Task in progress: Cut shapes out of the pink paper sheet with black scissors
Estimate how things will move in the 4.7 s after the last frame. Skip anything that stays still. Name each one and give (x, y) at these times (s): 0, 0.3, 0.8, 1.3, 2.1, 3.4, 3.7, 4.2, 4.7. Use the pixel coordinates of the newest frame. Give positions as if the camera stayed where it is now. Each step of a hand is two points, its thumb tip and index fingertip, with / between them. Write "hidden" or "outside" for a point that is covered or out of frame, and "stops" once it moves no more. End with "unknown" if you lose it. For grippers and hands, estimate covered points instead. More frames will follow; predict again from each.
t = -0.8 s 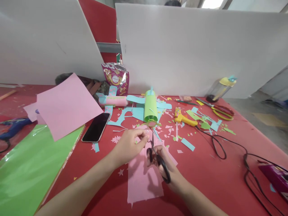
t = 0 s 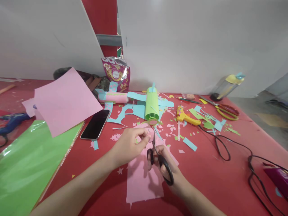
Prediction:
black-handled scissors: (154, 149) (154, 148) (154, 149) (153, 149) (154, 149) (155, 149) (155, 149) (167, 148) (167, 147)
small pink paper piece: (151, 135) (151, 134) (151, 136) (151, 135) (151, 136) (152, 137) (152, 137) (158, 150) (158, 152)
left hand: (150, 135)/(144, 146) (150, 135)/(145, 145) (149, 137)/(144, 147) (150, 137)/(144, 147) (150, 137)/(145, 147) (153, 137)/(147, 149) (152, 138)/(147, 149) (155, 149)/(151, 158) (155, 151)/(151, 161)
right hand: (162, 165)/(156, 157) (161, 164)/(156, 158) (160, 166)/(156, 159) (161, 165)/(156, 158) (161, 165)/(157, 159) (161, 162)/(157, 158) (160, 162)/(157, 158) (157, 153)/(167, 149) (157, 152)/(167, 149)

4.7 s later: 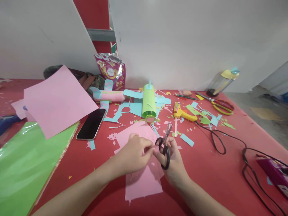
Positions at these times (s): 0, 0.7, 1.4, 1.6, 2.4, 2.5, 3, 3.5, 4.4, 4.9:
black-handled scissors: (164, 144) (161, 145) (161, 145) (160, 145) (151, 148) (151, 148) (150, 149) (152, 149) (154, 149) (155, 148)
small pink paper piece: (155, 149) (153, 151) (152, 150) (148, 137) (144, 131) (145, 132) (146, 136) (148, 137) (149, 136) (151, 138)
left hand: (152, 148)/(148, 158) (152, 151)/(146, 162) (149, 149)/(147, 156) (146, 138)/(143, 145) (143, 133)/(139, 141) (143, 135)/(140, 143) (144, 138)/(141, 146) (147, 139)/(142, 147) (150, 136)/(143, 147) (151, 137)/(144, 146)
right hand: (154, 149)/(164, 146) (152, 151)/(163, 147) (152, 151)/(163, 147) (154, 150)/(161, 146) (158, 163)/(152, 152) (157, 164)/(152, 153) (155, 164)/(152, 153) (157, 161)/(153, 153) (157, 158)/(155, 153) (159, 156)/(157, 153)

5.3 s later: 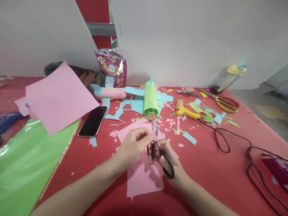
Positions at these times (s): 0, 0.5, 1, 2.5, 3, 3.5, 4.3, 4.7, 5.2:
black-handled scissors: (157, 145) (157, 146) (157, 147) (155, 149) (154, 148) (161, 145) (164, 148) (163, 149) (165, 146)
small pink paper piece: (154, 135) (155, 135) (155, 136) (152, 137) (151, 136) (151, 140) (152, 155) (151, 158) (153, 155)
left hand: (154, 135)/(148, 145) (154, 135)/(149, 146) (155, 135)/(148, 147) (150, 135)/(145, 144) (149, 135)/(142, 143) (148, 139)/(141, 146) (147, 158)/(141, 158) (147, 160)/(140, 163) (150, 157)/(144, 163)
right hand: (161, 155)/(159, 151) (160, 157)/(159, 154) (158, 157)/(158, 153) (157, 159)/(158, 153) (155, 158)/(158, 154) (158, 152)/(165, 151) (151, 156)/(163, 149) (149, 158)/(162, 150) (152, 153)/(164, 149)

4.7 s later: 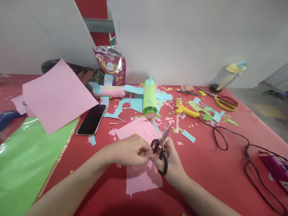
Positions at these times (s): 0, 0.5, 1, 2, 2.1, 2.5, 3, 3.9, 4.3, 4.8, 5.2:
black-handled scissors: (162, 147) (164, 144) (164, 144) (168, 143) (168, 143) (162, 143) (153, 146) (151, 147) stops
small pink paper piece: (150, 156) (152, 153) (153, 150) (156, 146) (156, 146) (149, 131) (145, 127) (147, 133) stops
left hand: (146, 158)/(139, 161) (149, 154)/(143, 160) (149, 149)/(148, 156) (157, 146)/(151, 154) (157, 146)/(151, 154) (148, 132)/(145, 138) (145, 128)/(141, 135) (146, 134)/(143, 141) stops
right hand: (148, 156)/(161, 148) (151, 151)/(163, 147) (153, 149)/(164, 146) (156, 145)/(168, 145) (157, 146)/(168, 145) (152, 148)/(162, 146) (155, 159)/(155, 153) (154, 160)/(154, 153) (153, 161)/(154, 154) (153, 160)/(154, 154) (153, 158)/(154, 154)

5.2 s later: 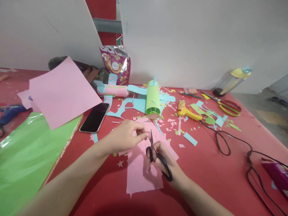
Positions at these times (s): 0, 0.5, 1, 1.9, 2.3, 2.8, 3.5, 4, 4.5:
black-handled scissors: (153, 148) (152, 149) (151, 149) (150, 149) (151, 149) (151, 148) (152, 148) (154, 145) (157, 144)
small pink paper piece: (149, 134) (148, 134) (147, 134) (146, 134) (146, 134) (147, 135) (149, 134) (151, 134) (155, 134)
left hand: (149, 134)/(145, 141) (147, 135)/(145, 141) (146, 135)/(143, 141) (145, 135)/(143, 141) (145, 134)/(141, 141) (146, 136)/(141, 143) (147, 136)/(140, 143) (151, 135)/(146, 143) (155, 133)/(147, 142)
right hand: (156, 159)/(156, 155) (153, 157)/(156, 156) (155, 159)/(156, 155) (154, 158)/(156, 155) (154, 159)/(156, 155) (154, 158)/(156, 155) (155, 159)/(156, 154) (159, 157)/(158, 154) (162, 155)/(160, 152)

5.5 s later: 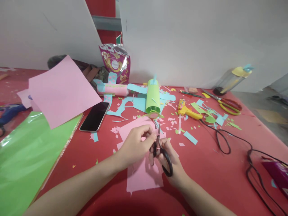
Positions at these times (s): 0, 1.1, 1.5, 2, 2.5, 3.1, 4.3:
black-handled scissors: (158, 143) (159, 143) (158, 143) (158, 143) (169, 141) (166, 143) (169, 142)
small pink paper piece: (158, 134) (158, 134) (158, 134) (157, 134) (157, 146) (155, 149) (159, 146)
left hand: (158, 132)/(153, 143) (156, 133)/(152, 144) (156, 133)/(152, 143) (155, 133)/(150, 141) (157, 145)/(147, 150) (153, 147)/(147, 153) (160, 146)/(152, 153)
right hand: (160, 153)/(160, 150) (159, 153)/(160, 151) (160, 153)/(160, 151) (158, 150)/(161, 150) (160, 146)/(168, 143) (155, 151)/(168, 145) (158, 146)/(171, 143)

